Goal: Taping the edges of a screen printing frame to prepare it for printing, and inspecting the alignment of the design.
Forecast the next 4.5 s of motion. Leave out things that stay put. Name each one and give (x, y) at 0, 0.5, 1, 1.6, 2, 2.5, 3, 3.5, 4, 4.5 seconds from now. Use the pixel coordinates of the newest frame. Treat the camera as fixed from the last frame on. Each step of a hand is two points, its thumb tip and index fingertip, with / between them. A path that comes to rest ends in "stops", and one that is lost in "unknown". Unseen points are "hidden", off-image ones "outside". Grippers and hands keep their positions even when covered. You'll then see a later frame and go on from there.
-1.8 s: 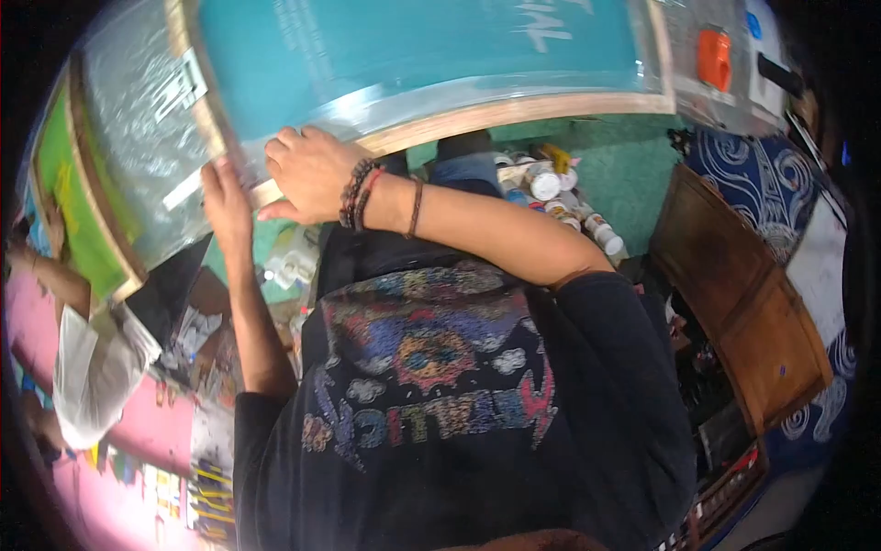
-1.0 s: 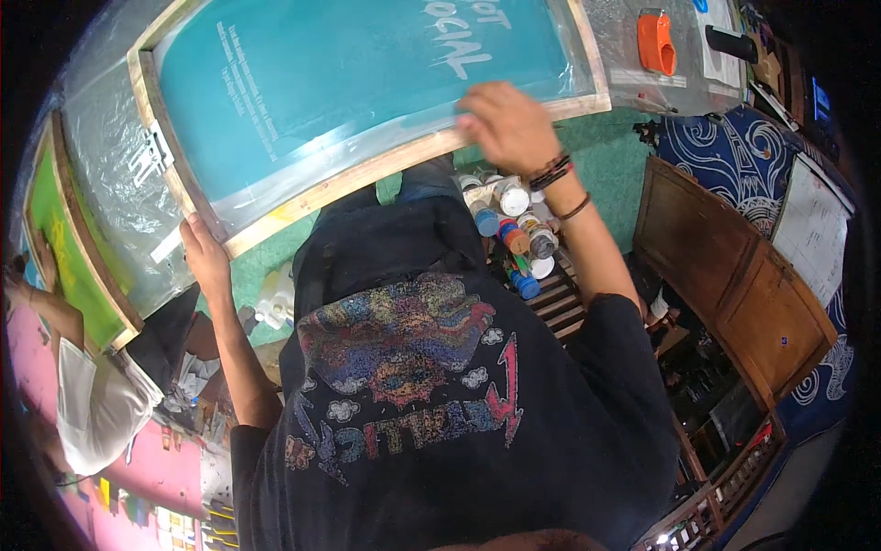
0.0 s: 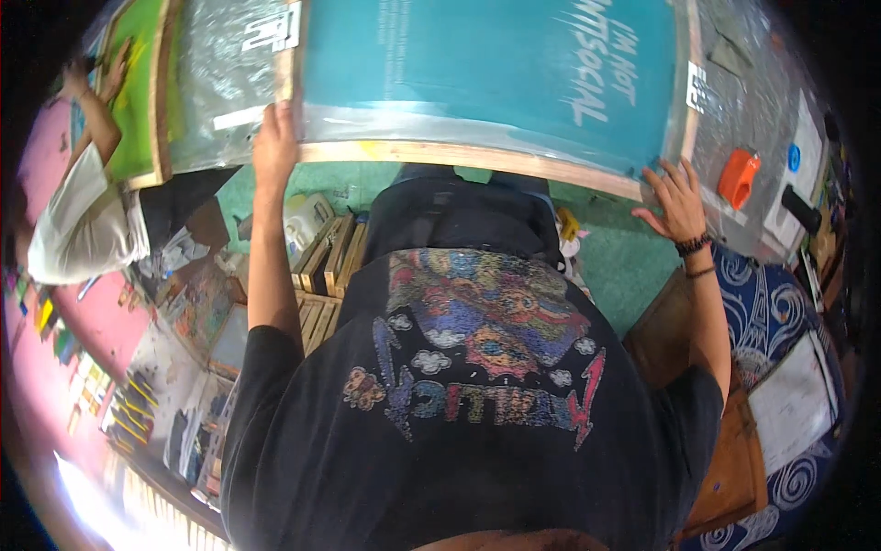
orange tape dispenser: (738, 178) (738, 178) (738, 178) (738, 178) (735, 162) (764, 152) (615, 97) (610, 124) (580, 143) (669, 172)
left hand: (284, 103)/(279, 104) (311, 122)/(284, 113) (301, 130)/(283, 110) (294, 132)/(271, 113) (276, 104)/(259, 95) (411, 66)/(410, 45) (509, 123)/(539, 36) (533, 166)/(550, 96) (530, 101)/(522, 97) (257, 90)/(266, 92)
right hand: (640, 202)/(649, 176) (646, 207)/(653, 181) (660, 174)/(697, 144) (682, 160)/(708, 137) (723, 150)/(744, 173) (752, 148)/(777, 151) (618, 132)/(598, 73) (603, 160)/(599, 96) (577, 173)/(590, 110) (666, 184)/(679, 148)

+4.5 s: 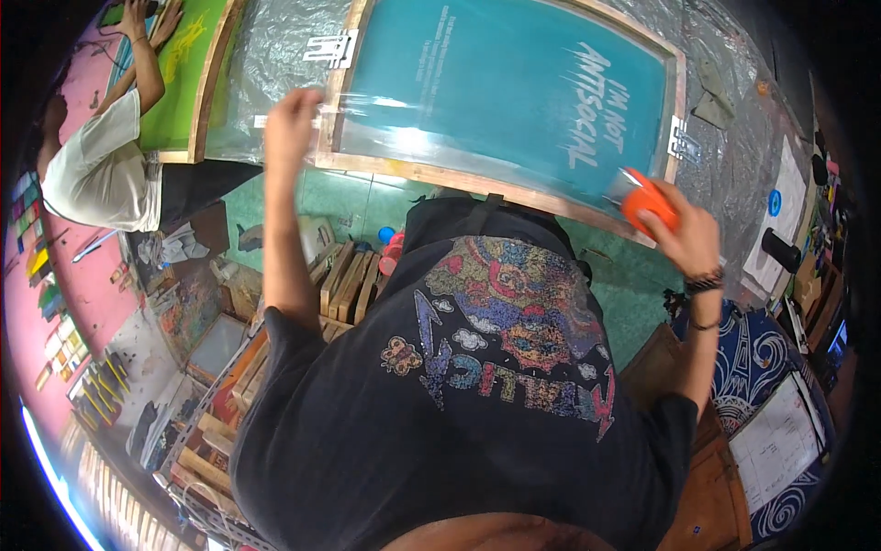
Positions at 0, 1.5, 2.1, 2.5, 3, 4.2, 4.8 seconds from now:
orange tape dispenser: (647, 204) (685, 214) (682, 214) (682, 210) (682, 212) (721, 225) (721, 225)
strip of clear tape: (461, 149) (509, 159) (506, 160) (501, 158) (505, 160) (575, 172) (529, 228)
left hand: (314, 92)/(319, 96) (334, 127)/(333, 138) (333, 127)/(332, 135) (305, 129)/(308, 134) (337, 123)/(339, 132) (394, 130)/(387, 135) (548, 395)/(549, 359)
right hand: (644, 213)/(657, 185) (680, 216)/(689, 202) (676, 217)/(686, 201) (677, 215)/(688, 198) (676, 213)/(687, 202) (682, 174)/(691, 148) (598, 171)/(591, 159)

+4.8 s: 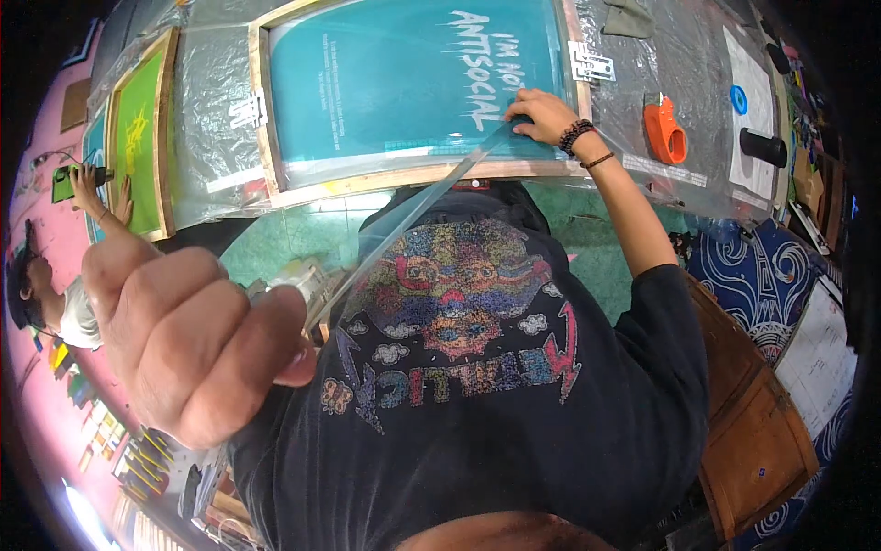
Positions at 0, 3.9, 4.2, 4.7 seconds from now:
strip of clear tape: (420, 204) (235, 179) (204, 140) (269, 45)
right hand: (522, 129)/(511, 119) (508, 167)/(505, 152) (589, 196)/(581, 166) (628, 178)/(637, 142)

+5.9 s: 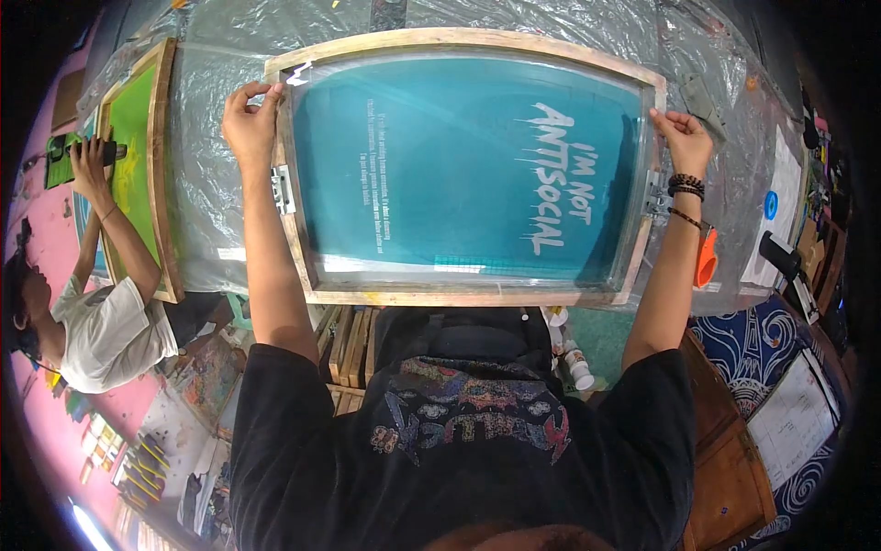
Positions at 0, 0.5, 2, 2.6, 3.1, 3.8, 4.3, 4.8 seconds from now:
strip of clear tape: (471, 77) (465, 68) (462, 62) stops
right hand: (652, 111)/(664, 117) (641, 100)/(661, 110) (643, 105)/(657, 119) (640, 103)/(655, 118) (636, 101)/(651, 116) stops

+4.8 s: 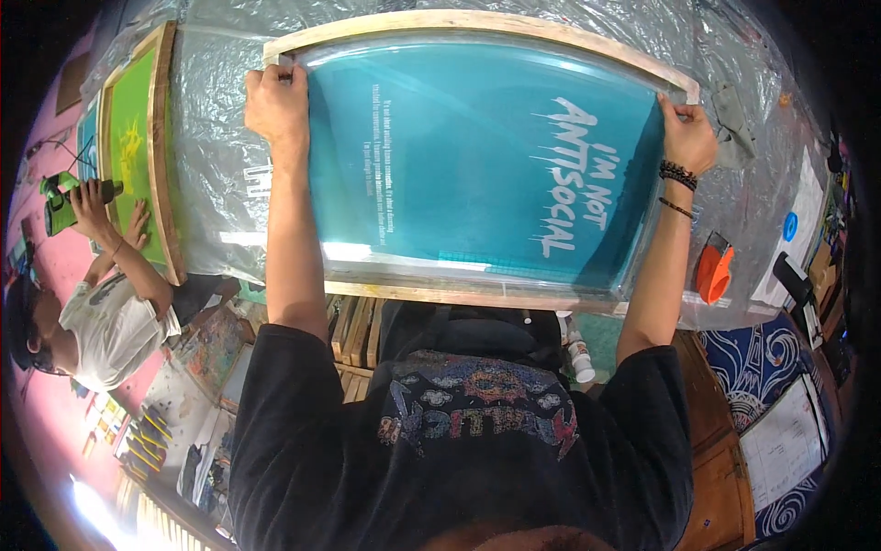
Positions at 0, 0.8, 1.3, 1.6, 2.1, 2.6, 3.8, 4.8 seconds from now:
left hand: (298, 66)/(285, 73) (433, 94)/(431, 80) (462, 84)/(456, 52) (426, 86)/(415, 55) (416, 77)/(406, 46) (410, 63)/(401, 39) (299, 129)/(271, 115) (294, 148)/(258, 130)
right hand: (662, 98)/(679, 112) (608, 86)/(614, 76) (540, 75)/(539, 56) (584, 87)/(588, 70) (610, 88)/(616, 72) (627, 89)/(638, 76) (284, 85)/(275, 55) (676, 97)/(699, 104)

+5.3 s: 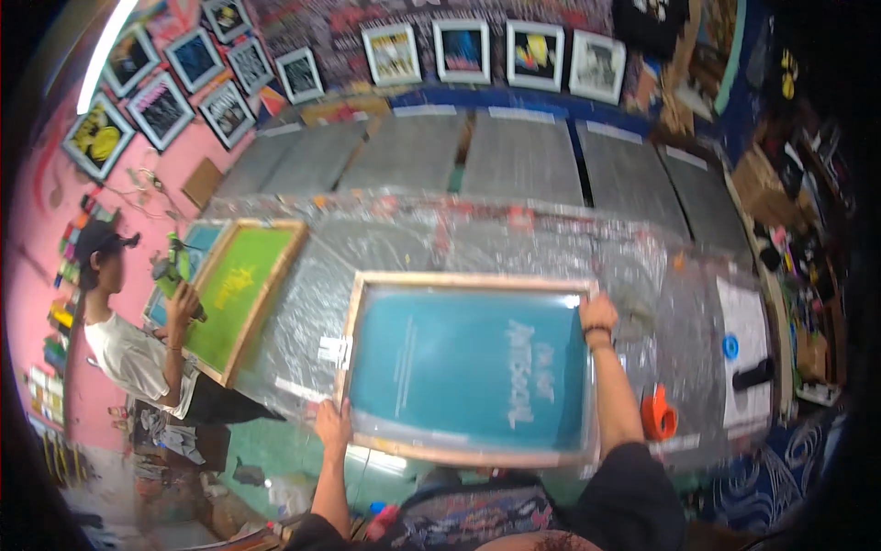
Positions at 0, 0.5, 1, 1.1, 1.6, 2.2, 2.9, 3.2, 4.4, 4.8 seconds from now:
wooden screen printing frame with teal mesh: (468, 369) (396, 324) hidden hidden hidden (41, 393) (40, 376) (37, 374) hidden hidden
left hand: (348, 399)/(333, 404) (241, 401)/(224, 398) (106, 468)/(103, 461) (106, 480)/(103, 473) (119, 500)/(118, 497) (128, 496)/(129, 495) (125, 480)/(126, 478) (126, 482)/(127, 481) (121, 474)/(124, 468) (112, 477)/(116, 471)
right hand: (586, 295)/(601, 299) (694, 131)/(731, 128) unknown

